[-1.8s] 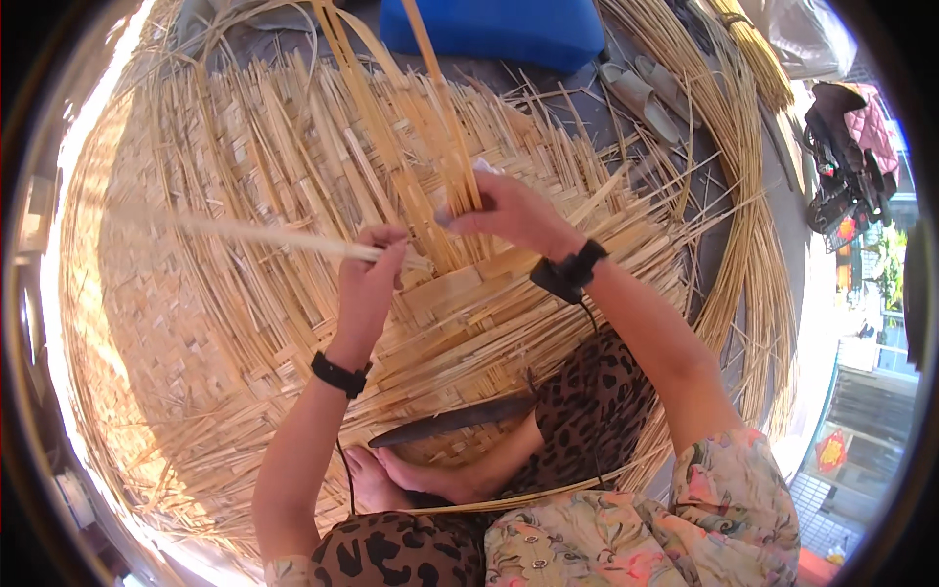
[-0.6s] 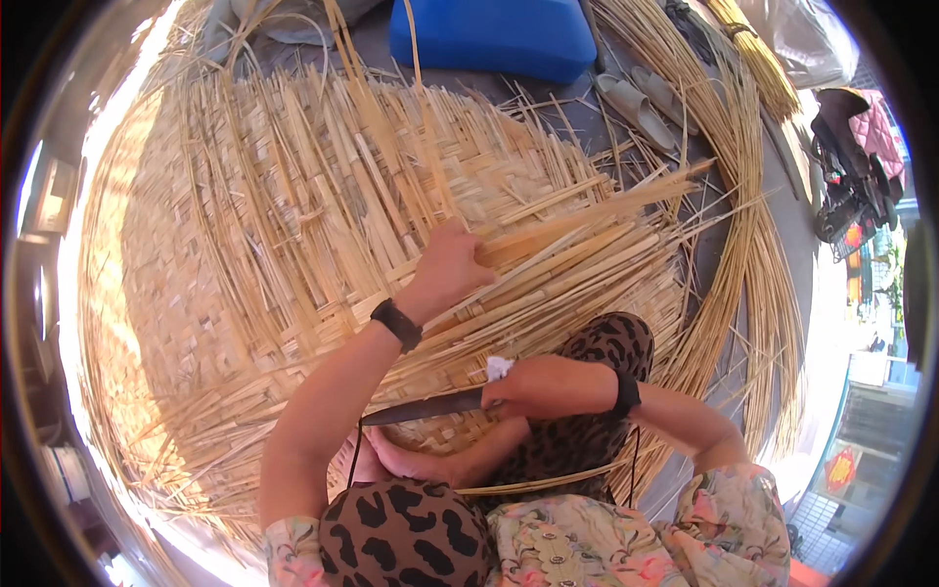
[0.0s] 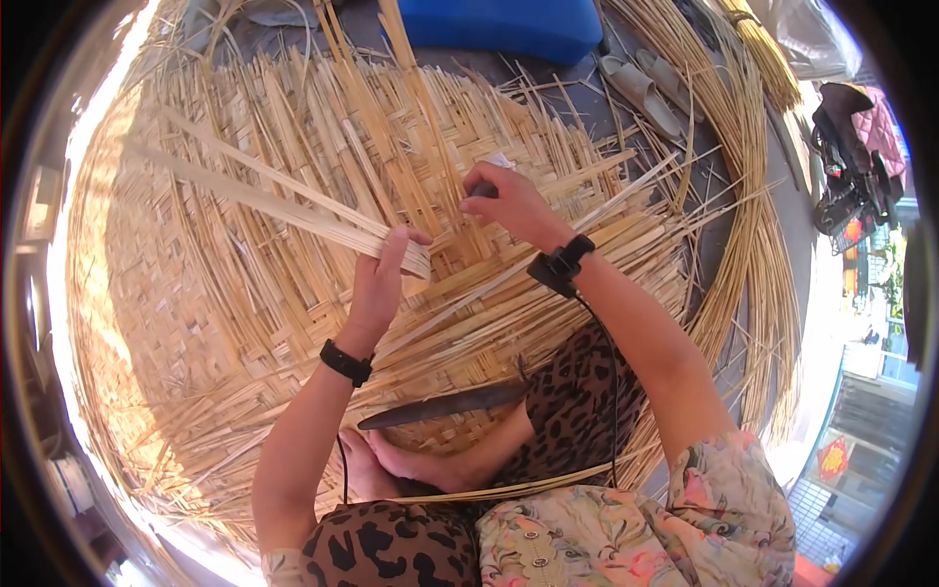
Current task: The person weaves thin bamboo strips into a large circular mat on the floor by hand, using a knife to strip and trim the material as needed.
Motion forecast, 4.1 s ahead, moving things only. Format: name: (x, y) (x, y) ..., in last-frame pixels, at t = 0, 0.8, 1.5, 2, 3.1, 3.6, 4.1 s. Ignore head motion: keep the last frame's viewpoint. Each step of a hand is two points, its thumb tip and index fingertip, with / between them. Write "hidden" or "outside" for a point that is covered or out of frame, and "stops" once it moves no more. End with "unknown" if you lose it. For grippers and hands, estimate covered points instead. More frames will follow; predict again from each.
bunch of flat bamboo strips: (293, 205) (403, 238) (529, 226) hidden hidden hidden hidden
bunch of golden bamboo strips: (423, 110) (382, 123) hidden hidden hidden hidden hidden
left hand: (401, 226)/(426, 243) (450, 235)/(462, 246) (411, 402)/(401, 360) (431, 490)/(434, 475) (319, 443)/(326, 436) (280, 496)/(277, 479) (387, 567)/(396, 547)
right hand: (466, 208)/(469, 194) (466, 264)/(458, 249) (453, 275)/(449, 269) (478, 416)/(455, 418) (705, 420)/(707, 407) (679, 414)/(686, 408) (682, 426)/(688, 420)

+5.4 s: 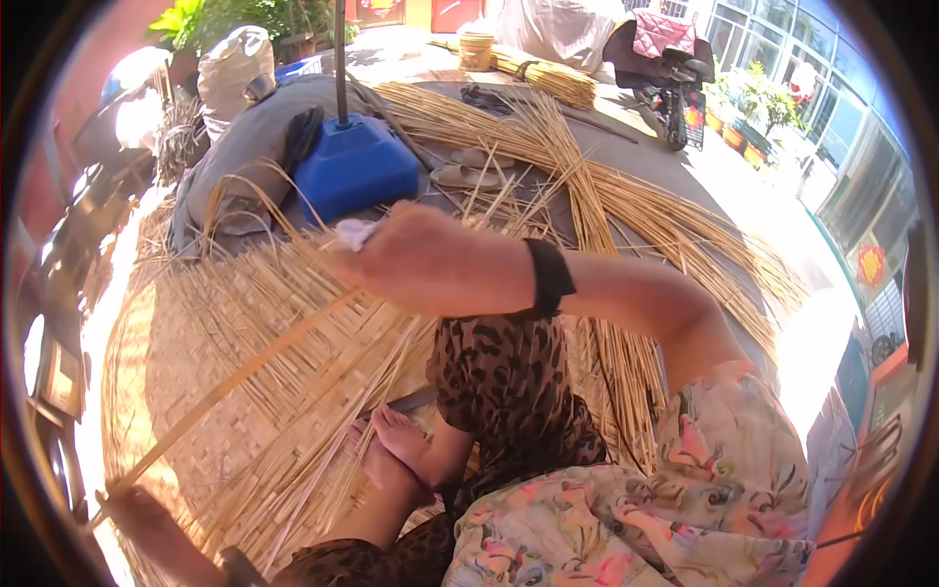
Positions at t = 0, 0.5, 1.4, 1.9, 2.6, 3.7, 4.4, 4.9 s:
long flat bamboo strip: (235, 382) (240, 301) (381, 233) (320, 308) (322, 302) (301, 334) (336, 352) (328, 351)
left hand: (78, 454)/(81, 439) (200, 347)/(203, 330) (302, 354)/(302, 353) (289, 343)/(300, 352) (291, 306)/(295, 306) (257, 389)/(255, 389) (277, 409)/(282, 412) (279, 388)/(283, 390)
right hand: (374, 294)/(356, 280) (286, 276)/(279, 269) (372, 224)/(376, 222) (318, 316)/(312, 313) (314, 304)/(312, 312) (345, 297)/(349, 295) (354, 314)/(364, 306) (387, 355)/(387, 352)

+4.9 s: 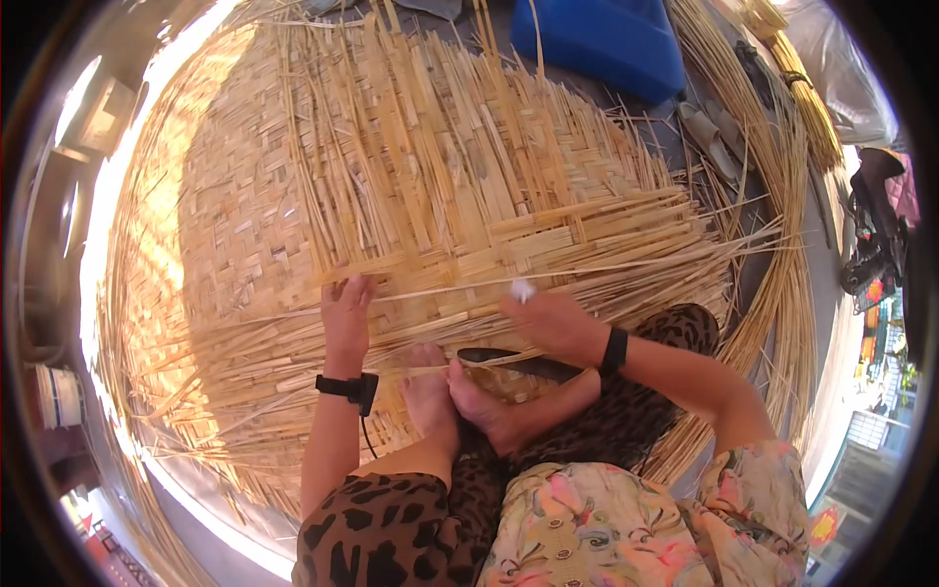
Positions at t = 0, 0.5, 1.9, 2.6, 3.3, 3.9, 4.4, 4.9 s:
long dark knife: (522, 362) (491, 352) stops
long flat bamboo strip: (448, 249) (440, 237) (442, 238) (521, 217) (528, 208) hidden hidden hidden
pale flat bamboo strip: hidden hidden hidden (646, 220) (441, 158) (488, 125) (493, 112) (638, 182)
bunch of golden bamboo strips: hidden hidden hidden (524, 107) (524, 105) (548, 99) (534, 101) (526, 105)
left hand: (352, 266)/(356, 261) (347, 242)/(352, 235) (362, 258)/(361, 256) (450, 266)/(452, 232) (484, 163)/(513, 180) (532, 160)/(555, 164) (528, 167)/(530, 175) (516, 174)/(524, 186)
right hand: (521, 315)/(522, 309) (509, 346)/(505, 341) (458, 274)/(439, 248) (606, 196)/(598, 189) (538, 162)/(543, 148) (584, 180)/(587, 171) (570, 195)/(548, 174) (595, 188)/(584, 170)

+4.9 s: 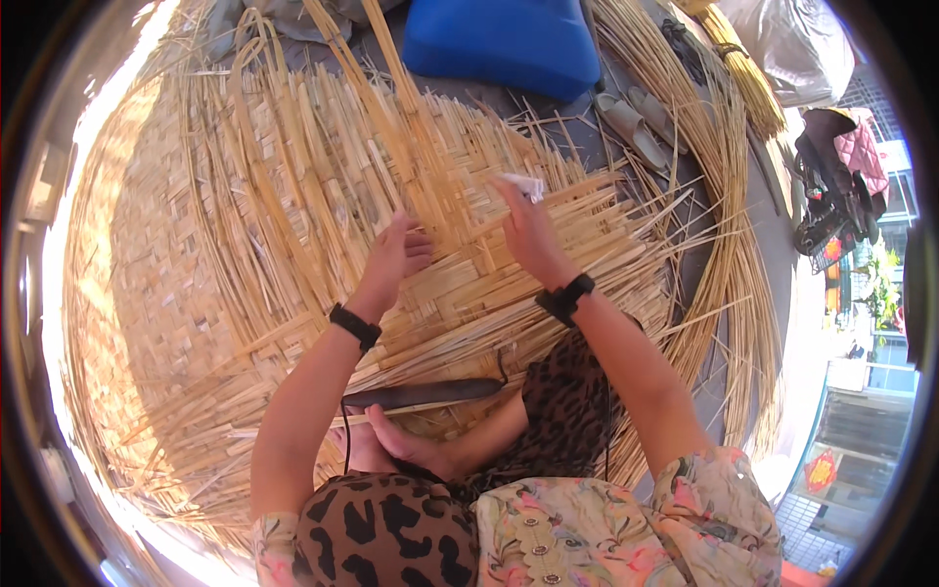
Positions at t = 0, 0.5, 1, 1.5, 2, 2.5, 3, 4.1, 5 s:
left hand: (411, 221)/(425, 229) (255, 354)/(260, 351) (267, 333)/(264, 333) (275, 331)/(280, 333) (291, 334)/(288, 328) (251, 321)/(249, 311) (277, 320)/(279, 315) (252, 360)/(248, 353) (237, 327)/(237, 325)
right hand: (497, 222)/(483, 205) (484, 230)/(488, 219) (504, 239)/(511, 229) (479, 232)/(484, 228) (362, 282)/(358, 270) (299, 345)/(299, 339) (318, 318)/(315, 320) (307, 331)/(288, 331) (271, 348)/(271, 343)

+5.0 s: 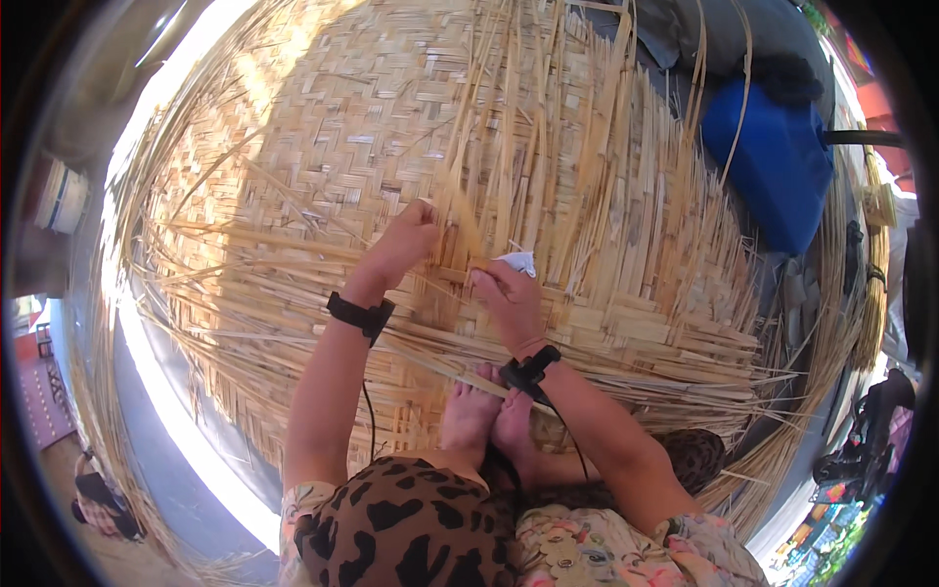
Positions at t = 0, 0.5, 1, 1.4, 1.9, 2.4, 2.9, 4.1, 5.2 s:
left hand: (442, 226)/(439, 222) (441, 251)/(446, 222) (285, 251)/(296, 221) (398, 301)/(397, 292) (517, 285)/(515, 277) (514, 280)/(524, 266) (470, 298)/(464, 253) (518, 417)/(538, 403) (507, 454)/(530, 436)
right hand: (477, 276)/(476, 271) (464, 260)/(462, 256) (590, 258)/(589, 239) (552, 231)/(563, 213) (559, 238)/(562, 223) (550, 271)/(544, 251) (545, 322)/(557, 280) (606, 349)/(609, 345) (609, 374)/(613, 369)

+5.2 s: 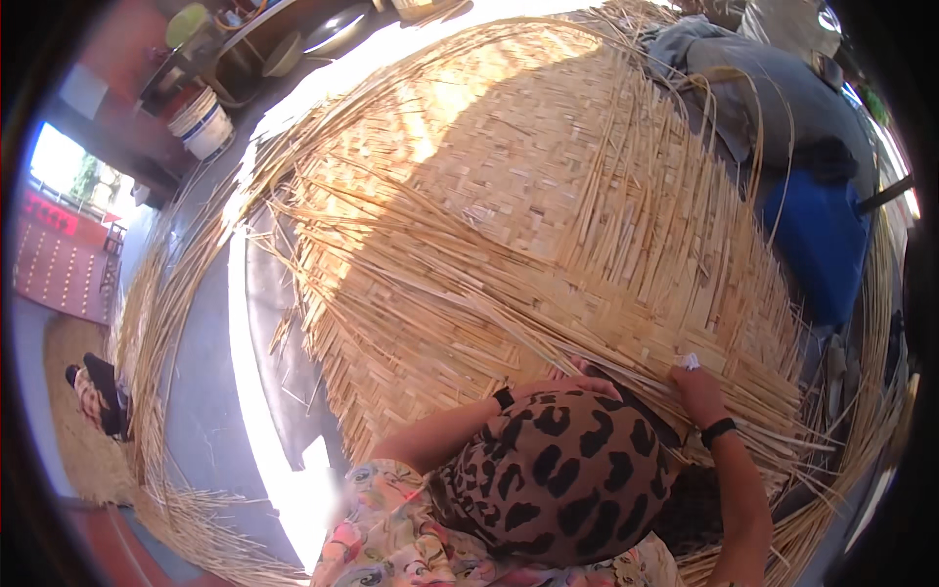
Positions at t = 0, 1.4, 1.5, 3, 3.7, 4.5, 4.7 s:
thin bamboo strip: hidden (659, 335) (662, 337) (616, 345) (526, 240) (679, 244) hidden
left hand: (598, 397)/(617, 390) (579, 274)/(587, 269) (582, 274)/(589, 268) (497, 270)/(491, 260) (606, 294)/(611, 283) (585, 225)/(585, 231) (603, 217)/(593, 222)
right hand: (676, 383)/(680, 379) (712, 382)/(717, 366) (713, 384)/(719, 366) (737, 407)/(741, 391) (692, 374)/(698, 293) (669, 250)/(656, 248) (647, 223)/(643, 221)

